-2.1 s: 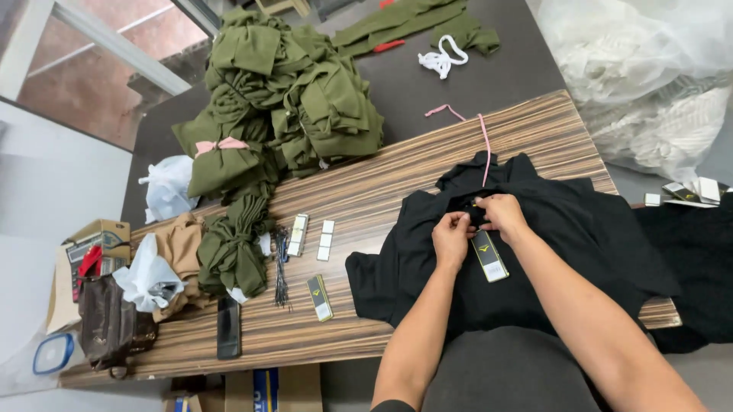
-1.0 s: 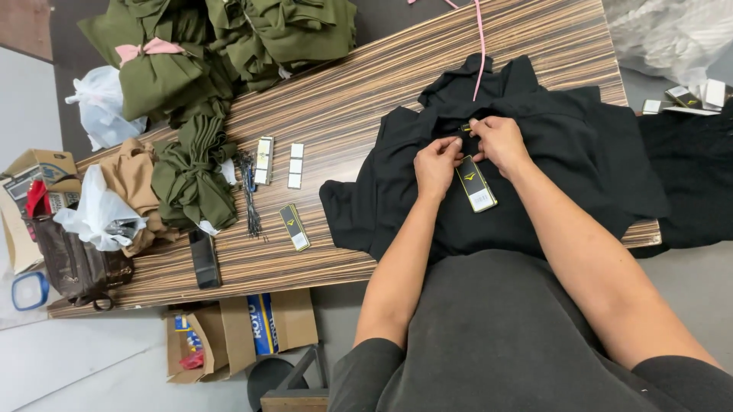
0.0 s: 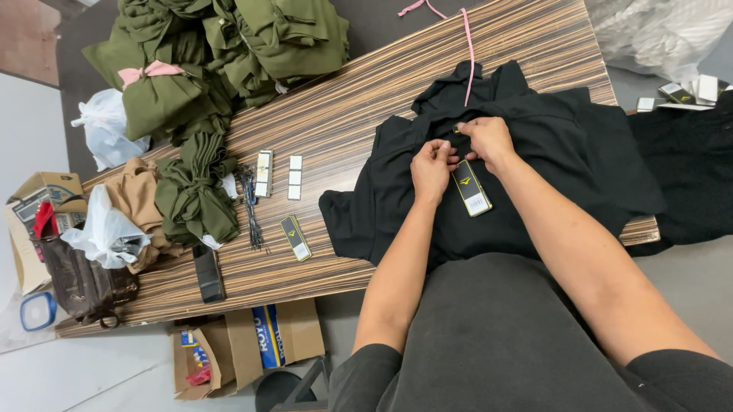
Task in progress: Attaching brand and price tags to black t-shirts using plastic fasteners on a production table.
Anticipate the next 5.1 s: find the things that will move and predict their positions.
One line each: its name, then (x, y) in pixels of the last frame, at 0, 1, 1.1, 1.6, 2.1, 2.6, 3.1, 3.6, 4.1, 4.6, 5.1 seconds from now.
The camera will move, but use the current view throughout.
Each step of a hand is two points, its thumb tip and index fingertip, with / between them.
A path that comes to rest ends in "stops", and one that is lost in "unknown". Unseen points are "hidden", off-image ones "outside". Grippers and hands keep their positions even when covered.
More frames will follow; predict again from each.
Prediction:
left hand: (445, 144)/(449, 144) (448, 149)/(457, 149) (449, 148)/(458, 150) (454, 148)/(463, 153) (456, 149)/(464, 155) (463, 148)/(464, 150) (461, 151)/(459, 153) (455, 153)/(454, 151) (448, 154)/(448, 154) (449, 151)/(449, 153) (455, 147)/(454, 145)
right hand: (458, 125)/(462, 129) (466, 131)/(467, 138) (468, 130)/(468, 139) (469, 128)/(469, 144) (470, 126)/(467, 138) stops

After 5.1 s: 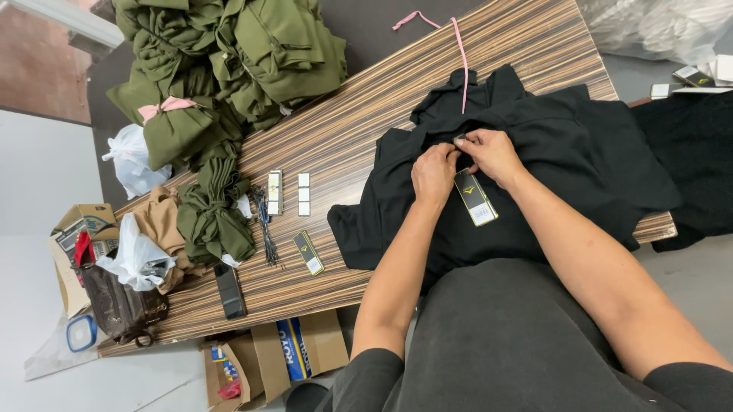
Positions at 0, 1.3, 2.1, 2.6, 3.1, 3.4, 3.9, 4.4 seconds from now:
left hand: (454, 153)/(453, 151) (471, 137)/(468, 132) (471, 132)/(473, 125) (473, 131)/(470, 126) (465, 120)/(465, 122) (464, 123)/(461, 124) (466, 127)/(463, 130) (467, 130)/(465, 131)
right hand: (456, 141)/(461, 140) (466, 141)/(466, 140) (468, 139)/(465, 135) (468, 139)/(461, 140) (473, 129)/(463, 125) (473, 130)/(466, 128) (472, 133)/(474, 129) (473, 133)/(474, 129)

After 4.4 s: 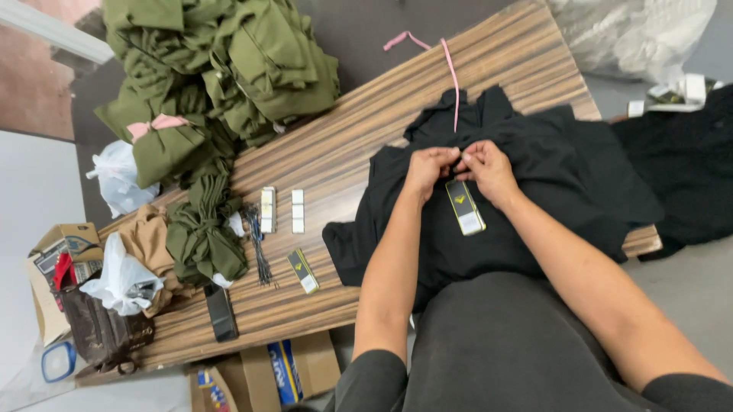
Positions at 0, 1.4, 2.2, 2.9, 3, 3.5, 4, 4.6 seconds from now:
black t-shirt: (498, 206) (498, 206) (498, 206) (498, 206) (498, 206) (498, 206) (488, 203) (481, 206)
black and yellow hang tag: (465, 208) (459, 196) (457, 193) (461, 208) stops
left hand: (459, 152)/(457, 152) (448, 147)/(449, 144) (452, 203)/(444, 205) (454, 213)/(453, 221) (454, 210)/(451, 224) (455, 210)/(452, 224) (381, 267)/(376, 266) (385, 269)/(378, 268)
right hand: (465, 155)/(466, 151) (459, 149)/(464, 138) (466, 175)/(462, 165) (462, 162)/(455, 147) (463, 162)/(452, 149) (464, 162)/(448, 149) (585, 195)/(597, 174) (613, 196)/(623, 187)

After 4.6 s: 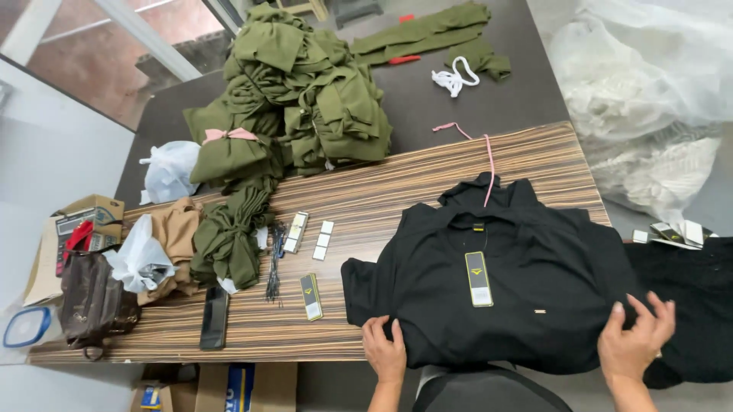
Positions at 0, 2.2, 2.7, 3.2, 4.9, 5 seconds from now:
black t-shirt: (493, 288) outside outside (714, 312) stops
black and yellow hang tag: (479, 279) outside hidden hidden hidden hidden
black t-shirt: hidden (569, 268) (569, 268) (569, 268) (551, 274) (507, 252)
left hand: (394, 320)/(387, 317) (638, 396)/(630, 383) outside outside (471, 302)/(465, 281) (388, 241)/(393, 233)

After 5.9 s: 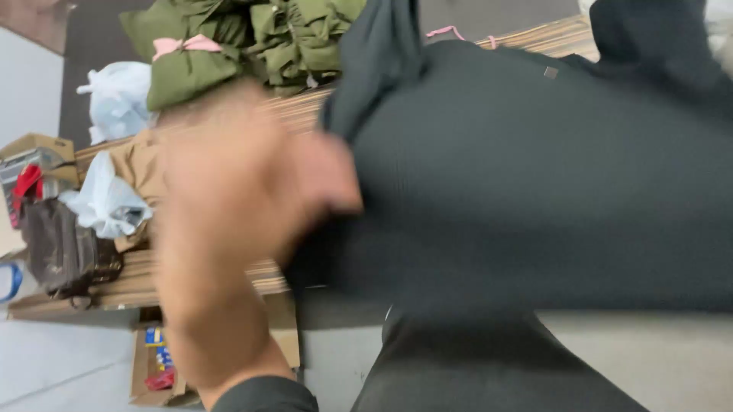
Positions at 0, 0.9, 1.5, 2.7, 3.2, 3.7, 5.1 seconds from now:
black t-shirt: (527, 183) (494, 185) (488, 181) (495, 197) (532, 217) (515, 146) (491, 195)
left hand: (364, 209)/(341, 200) (393, 189)/(382, 182) (355, 193)/(351, 186) (334, 229)/(341, 233) (265, 193)/(248, 175) (286, 235)/(273, 224) (350, 197)/(345, 192)
right hand: (688, 344)/(667, 270) (595, 191)/(602, 195) (590, 199)/(609, 188) (656, 204)/(661, 199) unknown

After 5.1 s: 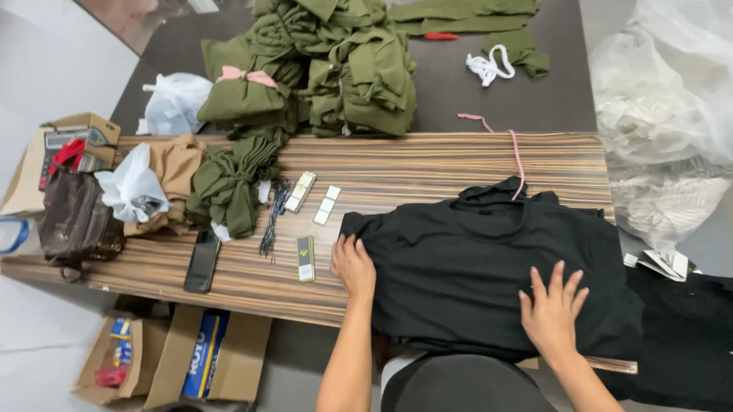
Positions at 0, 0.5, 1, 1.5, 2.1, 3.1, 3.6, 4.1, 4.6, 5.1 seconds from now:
black and yellow hang tag: (306, 259) (306, 259) (306, 259) (296, 242) (319, 256) (381, 288) (332, 281) (345, 309) stops
white price tag strip: (326, 205) (326, 205) (326, 205) (326, 205) (326, 205) (316, 211) (330, 262) hidden hidden hidden
thin black plastic fastener: hidden hidden hidden hidden hidden hidden hidden (269, 217) (261, 213) (248, 211)
left hand: (357, 242)/(354, 236) (327, 236)/(316, 232) (322, 242)/(317, 233) (306, 247)/(290, 244) (322, 250)/(322, 253) (300, 215)/(308, 212) (315, 257)/(322, 251) (270, 229)/(265, 233) (252, 229)/(254, 229) (244, 218)/(243, 227)
right hand: (522, 295)/(535, 270) (475, 297)/(472, 282) (412, 288)/(412, 262) (403, 266)/(406, 242) (365, 271)/(366, 250) (391, 279)/(392, 274) (338, 277)/(341, 267) (348, 297)/(359, 271) (355, 300)/(364, 280) (356, 302)/(365, 281)

